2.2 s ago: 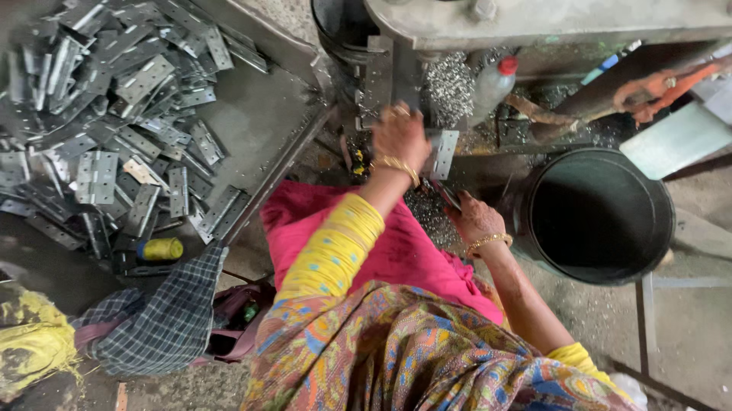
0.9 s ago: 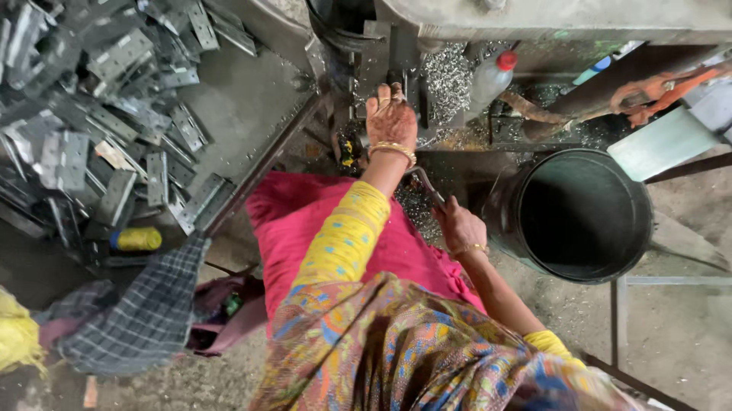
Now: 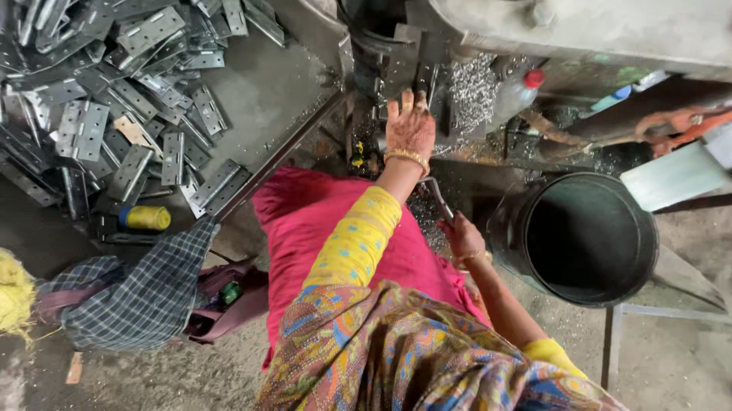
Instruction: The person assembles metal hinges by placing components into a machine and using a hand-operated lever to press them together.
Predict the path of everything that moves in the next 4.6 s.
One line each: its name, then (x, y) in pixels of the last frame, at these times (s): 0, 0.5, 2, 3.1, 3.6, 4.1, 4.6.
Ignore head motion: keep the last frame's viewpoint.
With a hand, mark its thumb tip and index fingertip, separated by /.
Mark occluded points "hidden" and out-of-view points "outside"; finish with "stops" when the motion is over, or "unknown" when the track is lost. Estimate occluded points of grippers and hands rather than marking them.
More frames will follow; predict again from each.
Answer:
bent metal lever with red handle: (440, 203) (445, 201) (451, 190) (470, 188) (470, 182) (464, 193) (454, 203)
steel hinge: (427, 83) (435, 74) (443, 69) stops
steel hinge: hidden hidden hidden hidden (253, 92) (425, 116) (436, 104)
left hand: (423, 122)/(419, 120) (428, 113)/(424, 104) (236, 132)/(205, 135) (265, 38)/(256, 37) (274, 111)/(271, 99) (439, 153)/(430, 130) (432, 127)/(430, 112)
right hand: (436, 224)/(450, 223) (453, 225)/(469, 224) (476, 196)/(478, 194) (494, 193)/(498, 195) (491, 193)/(496, 195) (469, 210)/(485, 201) (456, 225)/(468, 223)

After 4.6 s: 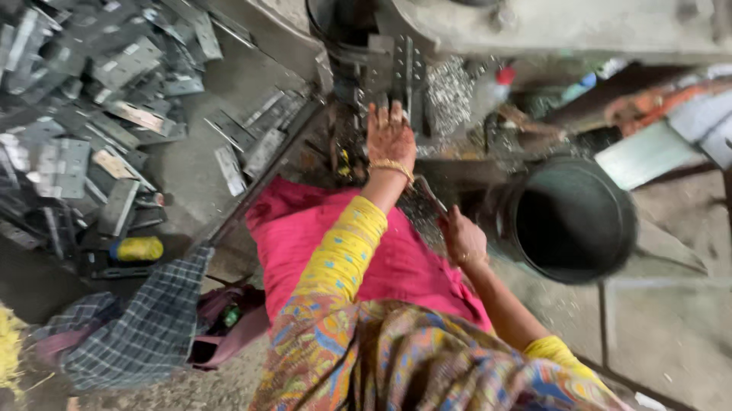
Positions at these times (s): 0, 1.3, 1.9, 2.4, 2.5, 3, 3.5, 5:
steel hinge: (405, 105) (399, 80) (398, 72) (394, 78) (393, 80) (396, 122) (395, 108) (386, 104)
left hand: (403, 128)/(400, 113) (402, 127)/(401, 110) (402, 105)/(398, 85) (386, 105)/(380, 96) (400, 118)/(397, 100) (405, 154)/(395, 130) (408, 119)/(403, 115) (397, 121)/(391, 120)
right hand: (437, 219)/(449, 217) (451, 224)/(467, 224) (435, 221)/(452, 215) (440, 224)/(453, 219) (440, 219)/(455, 217) (436, 210)/(448, 198) (436, 212)/(449, 197) (437, 223)/(454, 221)

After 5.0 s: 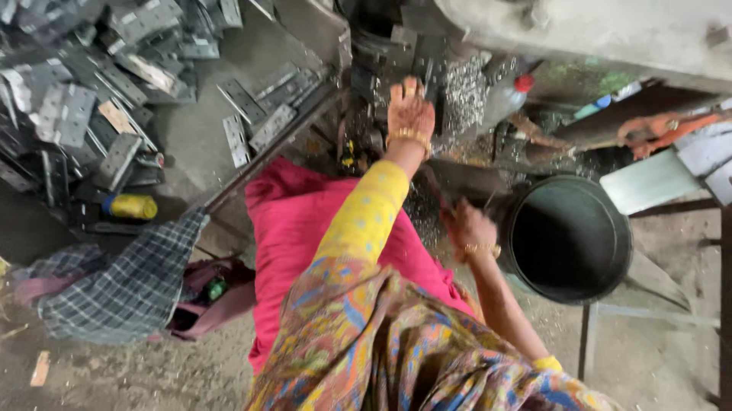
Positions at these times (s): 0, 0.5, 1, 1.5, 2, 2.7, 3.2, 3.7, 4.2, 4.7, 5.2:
bent metal lever with red handle: (437, 190) (434, 194) (439, 194) (445, 160) (488, 170) (436, 185) (436, 194) (436, 183) (439, 179) (433, 193) (432, 200)
steel hinge: (421, 82) (423, 46) (434, 39) (434, 39) (434, 39) (434, 39) (434, 39) (434, 39) (434, 39) hidden hidden
steel hinge: (272, 127) (272, 127) (289, 111) (304, 97) (419, 139) (425, 85) (432, 87) (425, 67) (429, 58) stops
left hand: (423, 104)/(416, 103) (420, 99)/(415, 87) (290, 105)/(282, 97) (310, 117)/(304, 101) (400, 133)/(398, 113) (427, 107)/(419, 100) (422, 113)/(420, 102) (418, 102)/(418, 89) (422, 101)/(420, 90) (432, 88)/(427, 82) (423, 93)/(426, 77)
right hand: (443, 215)/(461, 215) (434, 215)/(450, 207) (444, 219)/(456, 212) (432, 182)/(451, 158) (433, 150)/(424, 128) (445, 211)/(458, 203) (437, 216)/(451, 210) (441, 204)/(454, 204) (439, 202)/(450, 205) (431, 210)/(443, 212) (430, 219)/(444, 221)

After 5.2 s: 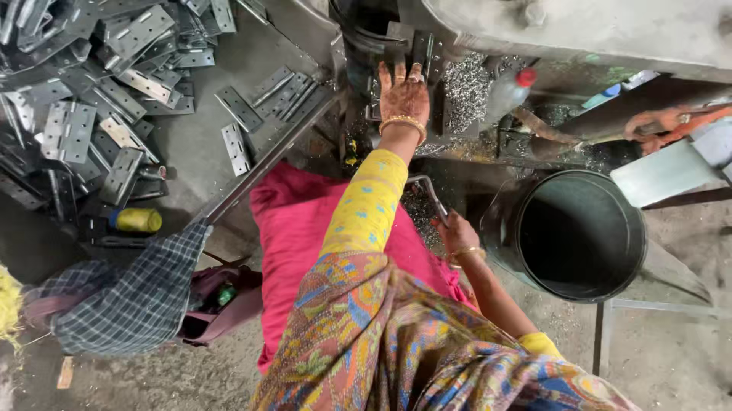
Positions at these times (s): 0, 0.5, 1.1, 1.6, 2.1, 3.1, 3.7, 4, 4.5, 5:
bent metal lever with red handle: (435, 199) (439, 176) (446, 185) (435, 184) (433, 191) (438, 198) (483, 189) stops
steel hinge: (426, 57) (434, 81) (425, 93) (423, 72) (424, 59) stops
steel hinge: (239, 108) (239, 108) (239, 108) (239, 108) (239, 108) (208, 120) (338, 157) (357, 173) (461, 112) (428, 143)
left hand: (418, 94)/(420, 77) (446, 102)/(450, 90) (426, 136)/(420, 125) (423, 103)/(417, 101) (419, 102)/(414, 91) (220, 86)/(208, 80) (339, 153)/(341, 118) (360, 163)/(358, 149) (439, 120)/(434, 106) (403, 149)/(412, 126)
right hand: (433, 219)/(447, 220) (437, 196)/(455, 190) (448, 202)/(466, 194) (439, 214)/(452, 213) (435, 212)/(447, 208) (448, 224)/(463, 219) (374, 185)/(372, 142) (378, 191)/(380, 173) (449, 145)/(447, 130) (437, 153)/(427, 128)

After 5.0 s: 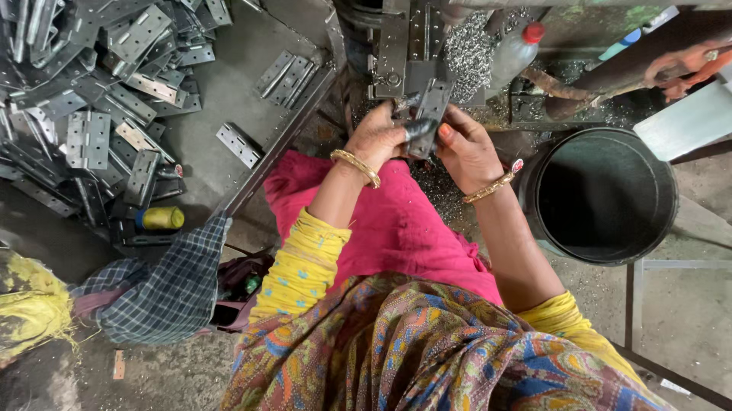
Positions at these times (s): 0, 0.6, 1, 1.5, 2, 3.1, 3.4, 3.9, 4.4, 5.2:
bent metal lever with red handle: (503, 162) (503, 162) (451, 136) (453, 159) (444, 168) (448, 177) (449, 157) (459, 162) (450, 162) (444, 180)
steel hinge: (428, 116) (429, 128) (421, 93) (416, 85) (415, 61) (421, 43) (430, 87) (430, 81) (423, 65) (422, 50)
left hand: (411, 129)/(418, 105) (422, 148)/(426, 131) (414, 101)/(413, 101) (421, 107)/(414, 99) (420, 92)/(413, 83) (419, 84)/(416, 60) (434, 103)/(444, 88) (428, 112)/(422, 100) (427, 104)/(420, 102) (421, 83)/(417, 80)
right hand: (445, 129)/(433, 105) (446, 129)/(436, 118) (456, 136)/(480, 110) (465, 180)/(478, 172) (456, 200)/(471, 193) (456, 198)/(472, 187) (459, 171)/(479, 156) (469, 185)/(483, 175) (460, 191)/(473, 186) (453, 202)/(468, 197)

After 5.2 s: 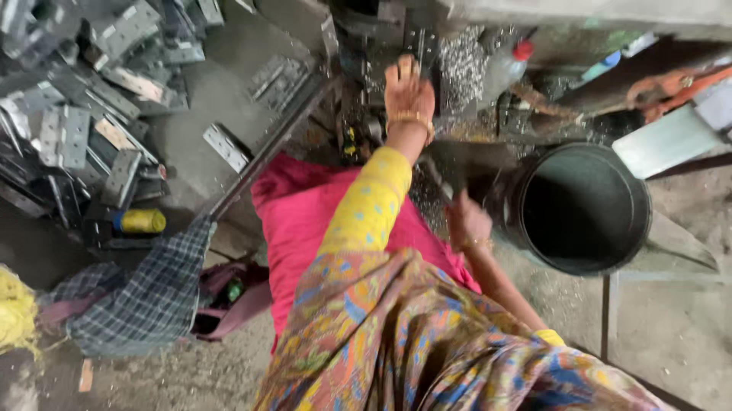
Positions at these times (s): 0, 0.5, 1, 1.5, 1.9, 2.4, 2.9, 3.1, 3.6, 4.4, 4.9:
bent metal lever with red handle: (438, 182) (439, 178) (449, 181) (444, 160) (474, 130) (474, 130) (456, 151) (449, 177) (442, 182) (446, 186) (443, 180)
steel hinge: (421, 53) (421, 24) (427, 29) (427, 29) (427, 29) (427, 29) (427, 29) (427, 29) (427, 29) hidden hidden
steel hinge: hidden hidden (289, 77) (260, 76) (250, 103) (380, 118) (422, 88) (423, 76) (423, 75) (434, 56) (428, 51)
left hand: (418, 85)/(414, 82) (413, 80)/(411, 59) (296, 95)/(281, 69) (271, 98)/(252, 70) (259, 104)/(258, 96) (366, 121)/(366, 95) (429, 112)/(422, 93) (423, 104)/(417, 89) (419, 100)/(414, 83) (425, 87)/(423, 68) (417, 81)/(417, 62)
right hand: (446, 204)/(460, 199) (440, 199)/(452, 194) (458, 206)/(471, 202) (446, 183)/(464, 165) (377, 165)/(384, 137) (387, 136)/(386, 129) (477, 169)/(484, 152) (458, 195)/(473, 184) (445, 204)/(457, 199) (449, 207)/(462, 200) (452, 203)/(465, 201)

